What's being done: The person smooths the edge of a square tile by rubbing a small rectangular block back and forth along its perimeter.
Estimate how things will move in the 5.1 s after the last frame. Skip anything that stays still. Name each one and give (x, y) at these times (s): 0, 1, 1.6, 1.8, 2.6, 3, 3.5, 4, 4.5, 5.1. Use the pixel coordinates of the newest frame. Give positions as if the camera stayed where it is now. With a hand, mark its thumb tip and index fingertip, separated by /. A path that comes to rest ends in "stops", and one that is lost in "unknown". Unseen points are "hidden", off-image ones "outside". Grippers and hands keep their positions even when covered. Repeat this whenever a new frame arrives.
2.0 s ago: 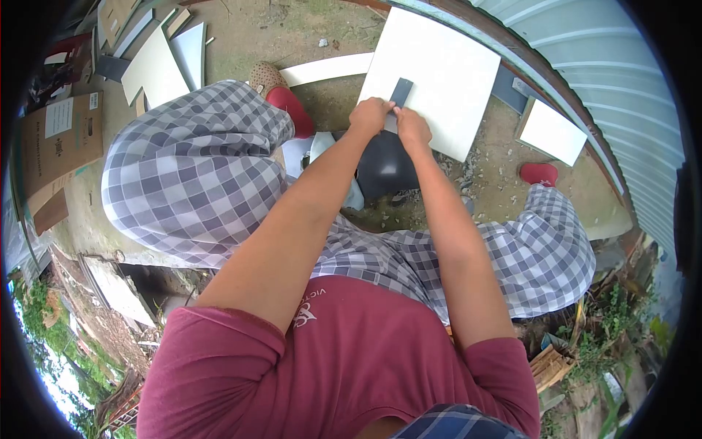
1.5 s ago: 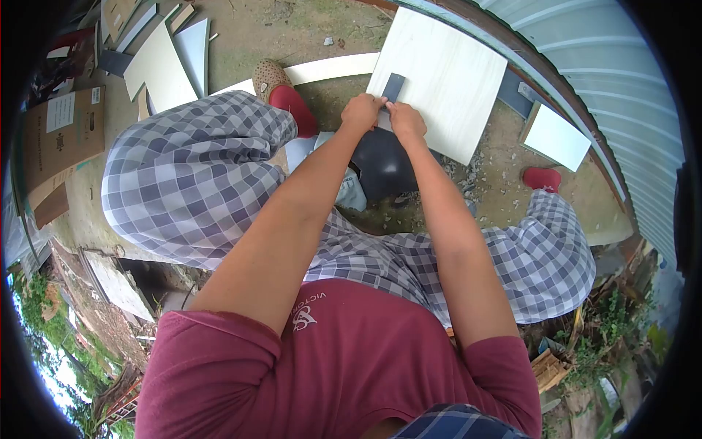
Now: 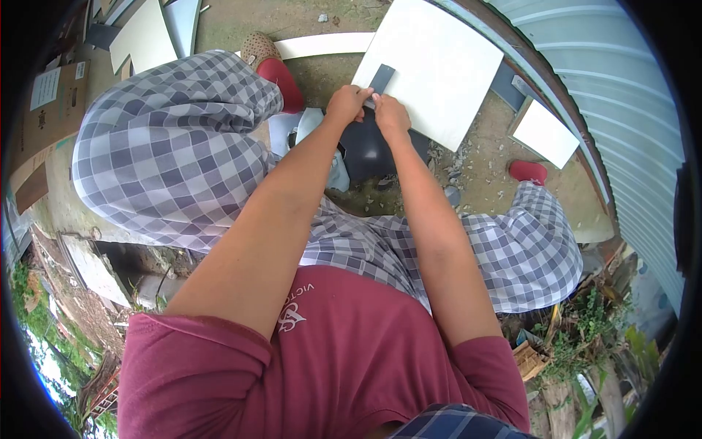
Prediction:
small dark gray rectangular block: (380, 83) (402, 21) (399, 81) (390, 91) (419, 18) (424, 31) (410, 96) (403, 88) (411, 49) (428, 20)
left hand: (372, 89)/(366, 103) (400, 5)/(386, 13) (392, 88)/(380, 104) (382, 98)/(373, 113) (412, 19)/(398, 34) (416, 34)/(404, 47) (404, 103)/(395, 116) (396, 94)/(387, 110) (404, 55)/(396, 72) (419, 22)/(406, 38)
right hand: (375, 94)/(380, 104) (404, 7)/(411, 18) (394, 94)/(397, 103) (386, 101)/(389, 115) (415, 28)/(417, 38) (420, 41)/(420, 56) (406, 108)/(409, 118) (400, 100)/(403, 110) (407, 61)/(409, 71) (424, 29)/(427, 40)

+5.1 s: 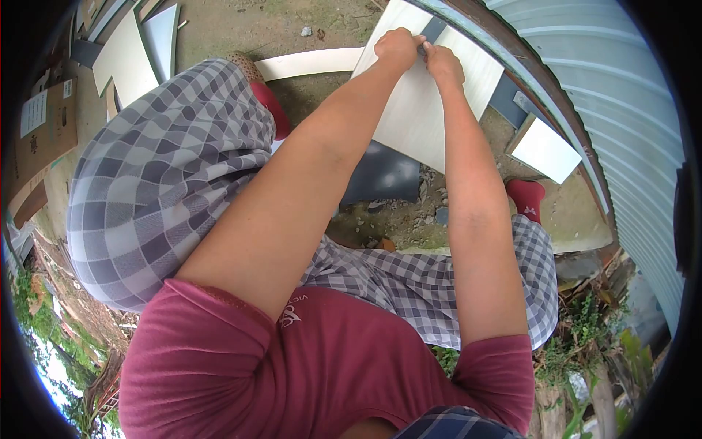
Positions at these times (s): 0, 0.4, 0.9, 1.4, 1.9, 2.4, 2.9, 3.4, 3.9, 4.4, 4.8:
small dark gray rectangular block: (430, 35) (433, 57) (418, 109) (415, 102) (420, 55) (423, 51) (408, 108) (409, 107) (435, 54) (440, 56) (429, 97)
left hand: (420, 37)/(406, 54) (423, 59)/(409, 74) (410, 116)/(395, 127) (409, 109)/(391, 122) (415, 60)/(396, 76) (418, 55)/(402, 73) (403, 117)/(389, 133) (402, 113)/(391, 128) (432, 59)/(418, 77) (434, 60)/(419, 76) (421, 104)/(407, 119)
right hand: (425, 45)/(428, 56) (428, 68)/(428, 76) (412, 121)/(412, 130) (408, 115)/(410, 124) (413, 66)/(417, 76) (418, 60)/(418, 71) (404, 120)/(406, 128) (405, 118)/(406, 127) (433, 63)/(432, 72) (436, 64)/(434, 74) (425, 109)/(423, 119)

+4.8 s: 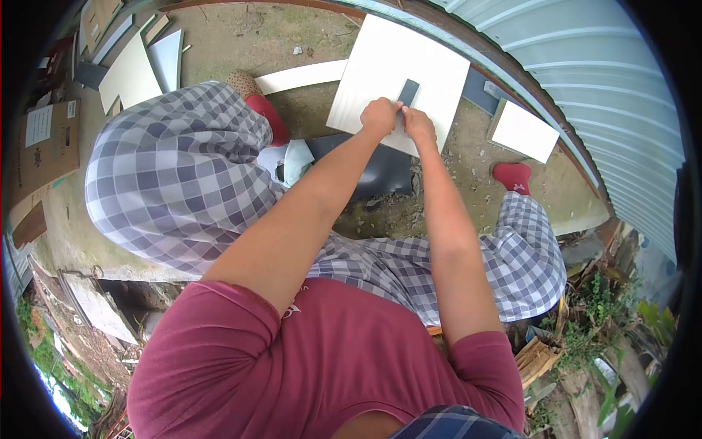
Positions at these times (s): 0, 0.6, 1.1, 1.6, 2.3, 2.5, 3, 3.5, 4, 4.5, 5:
small dark gray rectangular block: (406, 97) (396, 120) (400, 94) (423, 50) (419, 85) (414, 104) (403, 120) (407, 95) (428, 52) (423, 81) (416, 124)
left hand: (400, 103)/(389, 119) (390, 125)/(379, 140) (396, 100)/(384, 117) (417, 52)/(406, 67) (415, 91)/(404, 107) (409, 110)/(397, 127) (398, 126)/(385, 142) (404, 100)/(391, 117) (422, 54)/(410, 68) (419, 84)/(406, 100) (410, 129)/(399, 147)
right hand: (404, 108)/(404, 118) (392, 130)/(390, 144) (397, 104)/(397, 114) (420, 58)/(419, 67) (416, 96)/(415, 105) (411, 115)/(410, 128) (399, 130)/(398, 146) (404, 106)/(401, 122) (424, 60)/(421, 72) (421, 88)/(422, 106) (413, 135)/(411, 151)

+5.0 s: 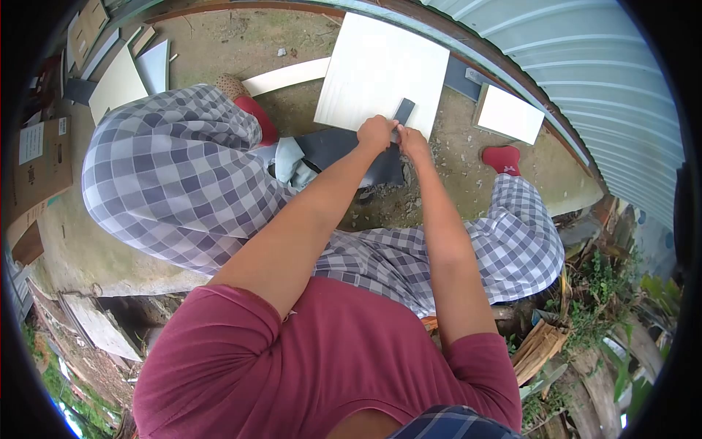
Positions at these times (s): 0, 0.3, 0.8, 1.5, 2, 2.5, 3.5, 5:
small dark gray rectangular block: (401, 115) (395, 119) (400, 87) (415, 48) (412, 84) (403, 119) (421, 57) (402, 117)
left hand: (396, 120)/(386, 138) (390, 124)/(380, 142) (395, 92)/(383, 108) (409, 51)/(398, 65) (406, 88)/(393, 104) (395, 124)/(383, 139) (416, 60)/(406, 75) (397, 123)/(384, 138)
right hand: (399, 126)/(399, 142) (392, 128)/(390, 145) (395, 98)/(392, 113) (412, 56)/(409, 73) (408, 92)/(410, 111) (398, 127)/(399, 146) (418, 65)/(415, 79) (398, 127)/(396, 144)

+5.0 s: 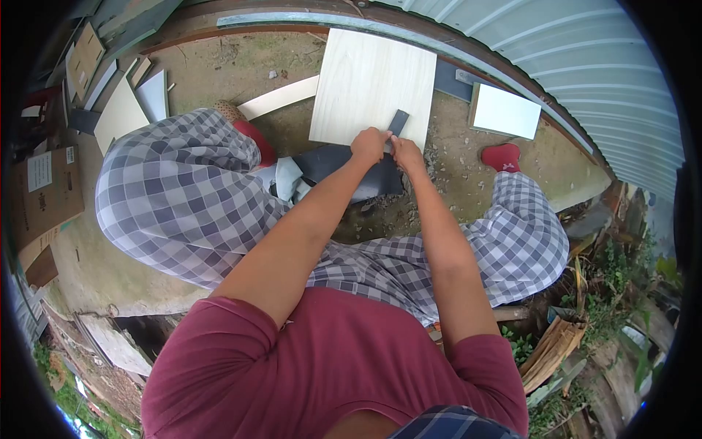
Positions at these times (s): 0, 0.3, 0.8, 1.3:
small dark gray rectangular block: (395, 126) (397, 113) (412, 67) (417, 58)
left hand: (390, 132)/(379, 149) (393, 118)/(382, 135) (408, 71)/(400, 87) (412, 61)/(401, 75)
right hand: (393, 136)/(393, 153) (395, 123)/(392, 140) (410, 77)/(408, 92) (415, 65)/(418, 81)

